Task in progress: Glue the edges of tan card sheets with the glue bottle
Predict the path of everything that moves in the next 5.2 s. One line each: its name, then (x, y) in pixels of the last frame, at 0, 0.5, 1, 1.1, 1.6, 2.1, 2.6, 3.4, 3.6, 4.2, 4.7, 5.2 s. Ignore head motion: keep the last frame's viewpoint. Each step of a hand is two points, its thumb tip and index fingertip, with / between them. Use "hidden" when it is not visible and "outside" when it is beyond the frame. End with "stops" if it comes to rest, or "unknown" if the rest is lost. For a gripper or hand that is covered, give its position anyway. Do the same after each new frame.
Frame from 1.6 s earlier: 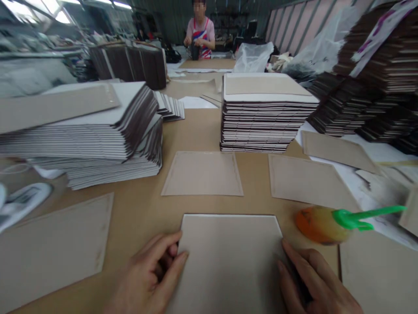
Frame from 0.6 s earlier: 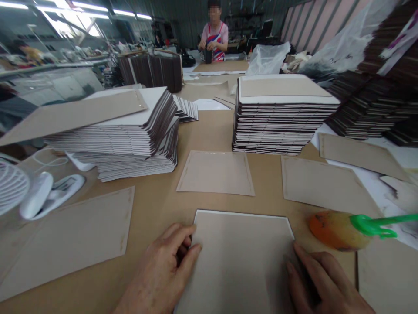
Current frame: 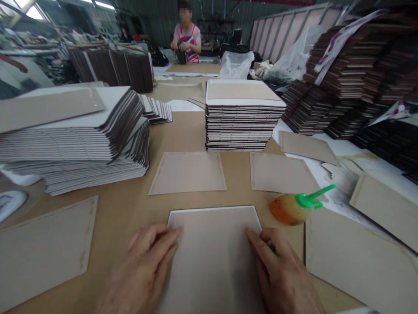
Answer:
tan card sheet with white backing: (213, 262) (214, 275) stops
amber glue bottle with green nozzle: (291, 208) (291, 208) (291, 208) (291, 208) (292, 206) (275, 219) (218, 222) (198, 212) (193, 210) (183, 211) (189, 207) (183, 207)
left hand: (168, 249)/(181, 235) (219, 276)/(222, 245) (229, 291)/(231, 256) (236, 294)/(235, 264) (226, 293)/(234, 285) (236, 291)/(235, 263) (238, 293)/(232, 269) (239, 296)/(232, 266) (238, 292)/(231, 265) (240, 294)/(232, 263) stops
right hand: (261, 252)/(248, 232) (247, 255)/(233, 229) (333, 236)/(338, 216) (322, 220)/(336, 199) (286, 217)/(292, 200) (271, 229)/(277, 212) (219, 241)/(219, 210) (193, 218)/(194, 203) (190, 217)/(191, 203) (181, 218)/(184, 205) (192, 210)/(191, 201) (182, 211)/(184, 201)

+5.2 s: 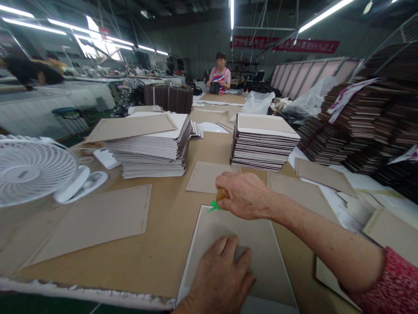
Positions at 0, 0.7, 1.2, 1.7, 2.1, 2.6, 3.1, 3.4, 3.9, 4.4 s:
amber glue bottle with green nozzle: (223, 195) (223, 194) (242, 196) (236, 197) (257, 198) (275, 202) (300, 208) (303, 208) (288, 211) (292, 215)
left hand: (254, 274)/(251, 253) (254, 273)/(251, 252) (254, 275)/(251, 252) (253, 274)/(251, 252) (253, 275)/(251, 252) (250, 274)/(251, 253) (249, 271)/(251, 252) (250, 272)/(251, 252) (247, 272)/(251, 253) (246, 271)/(251, 253)
right hand: (222, 198)/(223, 192) (222, 198)/(223, 191) (241, 200)/(243, 195) (237, 201)/(238, 196) (257, 203)/(261, 199) (272, 208)/(278, 202) (293, 211)/(296, 205) (296, 211)/(299, 205) (285, 214)/(285, 206) (287, 219)/(288, 211)

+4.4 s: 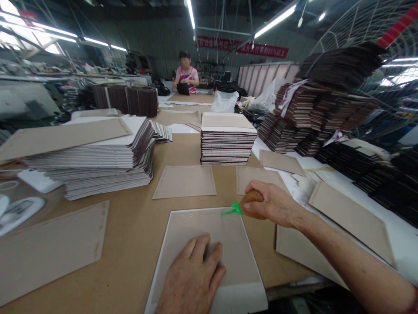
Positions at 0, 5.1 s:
amber glue bottle with green nozzle: (251, 201) (298, 178)
right hand: (247, 206)/(248, 199) (333, 179)/(337, 177)

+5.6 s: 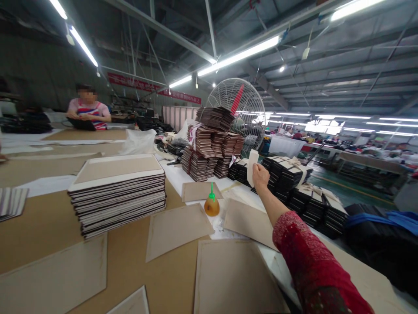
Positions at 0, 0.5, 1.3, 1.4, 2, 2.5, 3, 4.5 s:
bunch of white paper strips: (252, 167) outside hidden hidden hidden hidden hidden outside
right hand: (250, 165)/(253, 165) (94, 275)/(105, 302) unknown

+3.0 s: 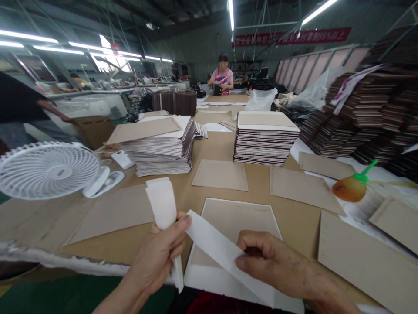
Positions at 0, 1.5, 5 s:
bunch of white paper strips: (167, 222) (197, 196) (203, 195)
single white paper strip: (229, 256) (239, 210) (237, 207)
left hand: (189, 215)/(186, 219) (209, 202)/(204, 202) (209, 200)/(205, 203)
right hand: (238, 262)/(246, 269) (268, 209)/(274, 207) (263, 208)/(271, 211)

